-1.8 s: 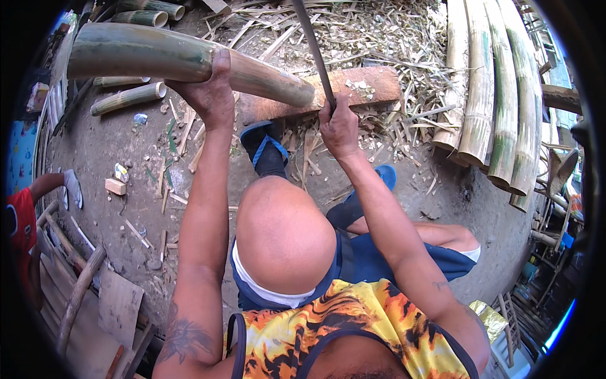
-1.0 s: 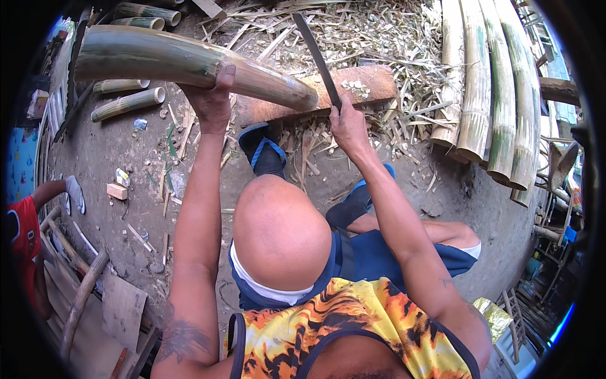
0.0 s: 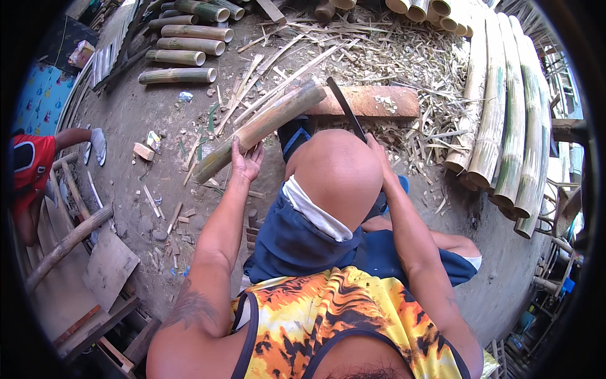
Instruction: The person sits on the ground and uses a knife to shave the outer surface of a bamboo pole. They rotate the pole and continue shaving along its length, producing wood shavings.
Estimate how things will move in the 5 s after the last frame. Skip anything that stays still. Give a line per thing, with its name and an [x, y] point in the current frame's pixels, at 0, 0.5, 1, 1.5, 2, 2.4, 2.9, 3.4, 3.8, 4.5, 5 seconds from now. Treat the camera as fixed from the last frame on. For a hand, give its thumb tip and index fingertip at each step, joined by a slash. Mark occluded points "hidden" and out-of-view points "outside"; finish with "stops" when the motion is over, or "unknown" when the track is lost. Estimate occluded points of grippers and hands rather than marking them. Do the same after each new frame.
thick bamboo pole section: [260, 129] [270, 129] [261, 38] [273, 53] [270, 56] [272, 52] [267, 57] stops
long dark machete knife: [348, 114] [337, 110] [363, 121] [367, 69] [362, 74] [362, 72] [364, 73] [353, 104] [361, 92] [366, 74] [356, 104]
left hand: [236, 136]/[251, 140] [269, 149]/[256, 124] [297, 53]/[260, 38] [305, 62]/[271, 48] [301, 68]/[272, 57] [308, 70]/[280, 56] [298, 83]/[286, 70] [298, 75]/[269, 63] [302, 73]/[280, 61] [302, 79]/[288, 64] [297, 67]/[266, 53]
right hand: [360, 146]/[365, 142] [350, 150]/[356, 147] [368, 154]/[373, 150] [364, 109]/[370, 100] [362, 107]/[368, 102] [362, 108]/[367, 104] [365, 108]/[369, 102] [357, 136]/[362, 133] [365, 127]/[370, 122] [368, 112]/[373, 107] [359, 133]/[365, 131]

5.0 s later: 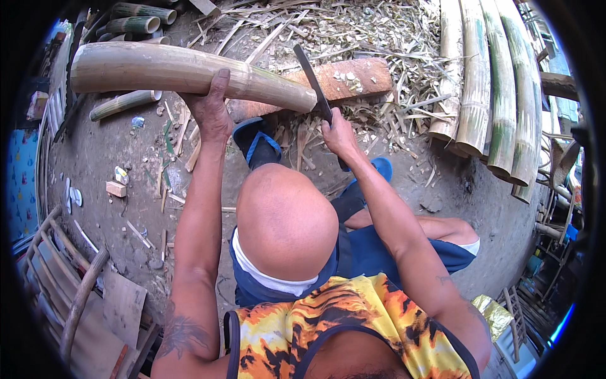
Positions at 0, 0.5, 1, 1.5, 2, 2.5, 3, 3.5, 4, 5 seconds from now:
long dark machete knife: [315, 87] [308, 80] [304, 78] [302, 75] [315, 75] [318, 75] [316, 78] [313, 84] [318, 54] [315, 59]
left hand: [227, 75]/[192, 65] [234, 76]/[196, 65] [235, 84]/[215, 67] [235, 84]/[216, 65] [228, 80]/[203, 63] [234, 78]/[200, 68] [241, 81]/[219, 65] [236, 87]/[210, 68] [240, 83]/[221, 68] [239, 96]/[231, 69]
right hand: [325, 120]/[331, 116] [324, 110]/[329, 102] [323, 109]/[327, 101] [323, 110]/[330, 104] [326, 113]/[332, 108] [330, 112]/[335, 106] [328, 109]/[332, 102] [327, 118]/[332, 112] [328, 101]/[334, 97] [331, 102]/[337, 97]

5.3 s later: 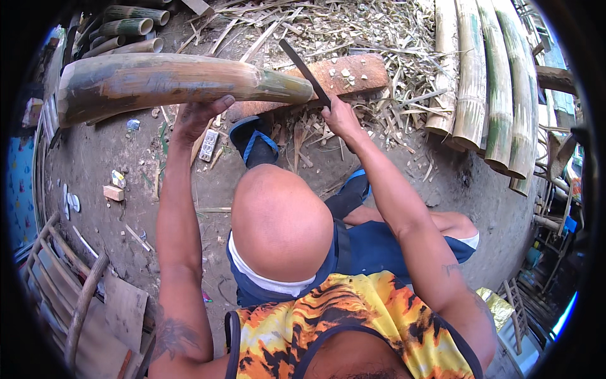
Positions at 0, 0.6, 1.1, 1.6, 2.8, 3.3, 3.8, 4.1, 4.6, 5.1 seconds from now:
thick bamboo pole section: [187, 79] [188, 77] [190, 72] [191, 74] [189, 83] [188, 84] [198, 61] [198, 65] [197, 80] [199, 82]
long dark machete knife: [309, 77] [315, 50] [308, 48] [315, 47] [317, 45] [314, 46] [313, 57] [309, 58] [312, 64] [316, 74]
left hand: [230, 101]/[221, 75] [229, 78]/[203, 68] [240, 76]/[222, 65] [237, 85]/[222, 70] [238, 91]/[223, 67] [236, 97]/[224, 70] [268, 71]/[237, 59] [267, 70]/[232, 62] [262, 91]/[247, 78] [256, 101]/[248, 86]
right hand: [325, 108]/[329, 101] [325, 96]/[332, 91] [321, 92]/[328, 88] [327, 90]/[333, 87] [322, 89]/[329, 86] [323, 89]/[329, 86] [326, 96]/[333, 92] [326, 94]/[332, 92] [329, 100]/[335, 95] [331, 104]/[337, 100]

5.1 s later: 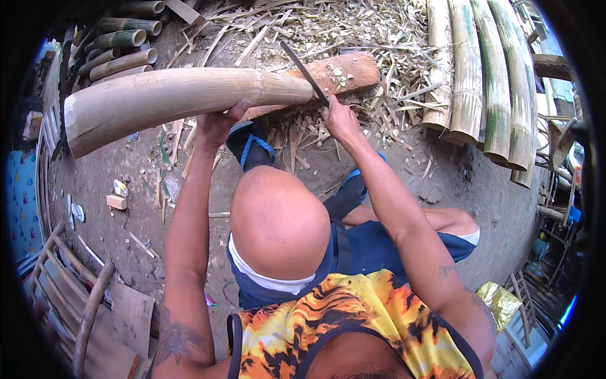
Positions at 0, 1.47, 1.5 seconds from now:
thick bamboo pole section: [191, 92] [169, 145] [168, 145]
long dark machete knife: [308, 76] [324, 94] [322, 95]
left hand: [247, 107]/[239, 92] [204, 162]/[199, 155] [204, 161]/[198, 155]
right hand: [324, 105]/[330, 100] [323, 132]/[333, 116] [319, 128]/[327, 112]

